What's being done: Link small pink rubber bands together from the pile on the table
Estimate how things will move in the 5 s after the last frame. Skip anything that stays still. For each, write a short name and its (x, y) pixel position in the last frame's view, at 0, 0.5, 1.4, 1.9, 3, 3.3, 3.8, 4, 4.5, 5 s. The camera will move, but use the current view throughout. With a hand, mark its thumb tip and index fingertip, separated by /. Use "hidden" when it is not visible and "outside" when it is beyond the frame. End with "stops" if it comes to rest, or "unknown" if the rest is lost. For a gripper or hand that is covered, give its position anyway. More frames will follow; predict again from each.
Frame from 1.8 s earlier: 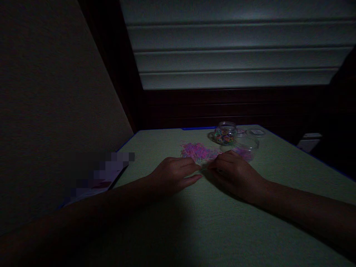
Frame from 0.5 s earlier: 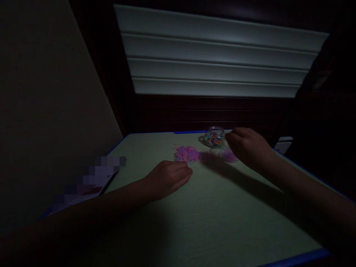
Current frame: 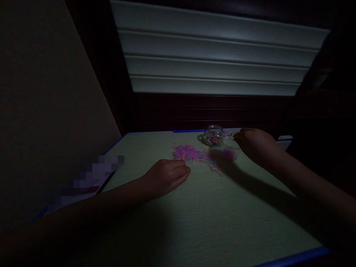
small pink linked rubber bands: (216, 172) (216, 172) hidden hidden (194, 169) stops
right hand: (237, 139)/(239, 144) (219, 152)/(216, 152) (225, 172)/(226, 178) (224, 168)/(224, 172) (205, 172)/(202, 173) (205, 174)/(202, 174) (202, 170)/(200, 171) (204, 162)/(202, 165) (200, 167)/(198, 172) (200, 168)/(198, 171)

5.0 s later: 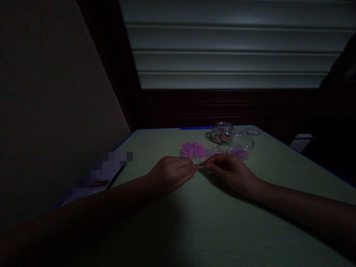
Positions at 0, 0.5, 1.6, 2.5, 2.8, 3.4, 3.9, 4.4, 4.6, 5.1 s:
small pink linked rubber bands: (202, 167) (202, 166) (202, 167) (202, 167) (203, 169) (249, 134) (244, 138) hidden hidden hidden
right hand: (208, 166)/(205, 170) (209, 167)/(207, 169) (209, 167)/(207, 168) (209, 168)/(208, 169) (212, 171)/(208, 172) (253, 132)/(254, 136) (250, 138)/(252, 143) (227, 160)/(227, 163) (225, 167)/(228, 172) (224, 164)/(225, 168)

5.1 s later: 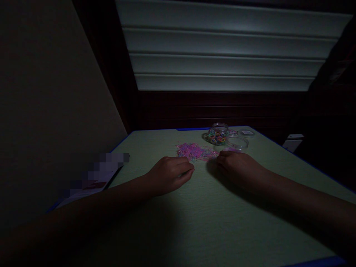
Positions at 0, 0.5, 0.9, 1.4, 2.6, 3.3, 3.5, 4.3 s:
left hand: (191, 173)/(193, 172) (193, 172)/(194, 171) (193, 174)/(198, 164) (194, 174)/(197, 169) stops
right hand: (220, 164)/(221, 167) (210, 174)/(206, 172) (209, 176)/(205, 175) (209, 178)/(205, 176) (206, 174)/(204, 173) (207, 173)/(208, 175) stops

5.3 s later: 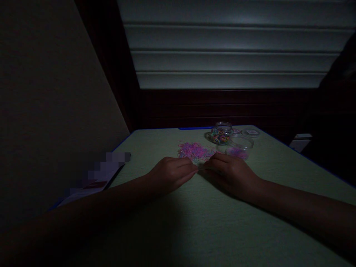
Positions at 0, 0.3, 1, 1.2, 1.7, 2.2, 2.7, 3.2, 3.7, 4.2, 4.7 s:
small pink linked rubber bands: (200, 169) (202, 169) (211, 163) (226, 142) (243, 140) hidden hidden hidden hidden hidden hidden
small pink linked rubber bands: hidden hidden hidden hidden (216, 168) (216, 168) hidden hidden hidden (218, 159) (206, 166)
right hand: (208, 173)/(205, 170) (209, 172)/(209, 174) (218, 166)/(215, 166) (232, 146)/(228, 145) (246, 139)/(250, 142) (233, 148)/(228, 144) (223, 169)/(223, 172) (217, 169)/(221, 172) (226, 169)/(225, 173) (225, 163)/(223, 165) (211, 172)/(210, 173)

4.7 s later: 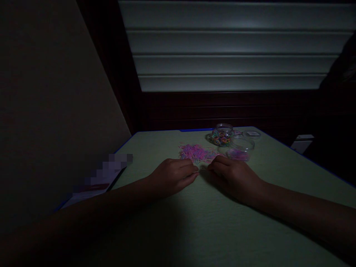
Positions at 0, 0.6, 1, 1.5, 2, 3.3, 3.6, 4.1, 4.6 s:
small pink linked rubber bands: (207, 168) (205, 170) (204, 170) (202, 171) (201, 171) (203, 171) (203, 172) (203, 175) (203, 172)

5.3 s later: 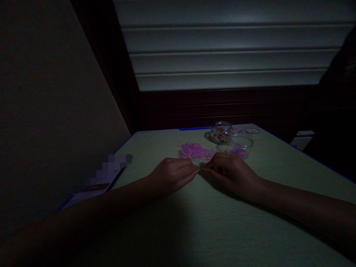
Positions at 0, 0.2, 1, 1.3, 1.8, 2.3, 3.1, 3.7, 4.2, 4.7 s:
small pink linked rubber bands: (202, 168) (202, 170) (247, 135) (244, 137) hidden hidden hidden hidden hidden hidden
small pink linked rubber bands: hidden hidden (214, 165) (214, 165) hidden hidden (204, 164) (200, 168) (201, 169) (203, 166)
right hand: (210, 172)/(208, 174) (211, 172)/(209, 173) (256, 135)/(256, 140) (251, 137)/(252, 142) (215, 167)/(214, 168) (224, 171)/(220, 172) (211, 171)/(208, 171) (209, 176)/(206, 171) (209, 175)/(206, 173) (212, 170)/(210, 171)

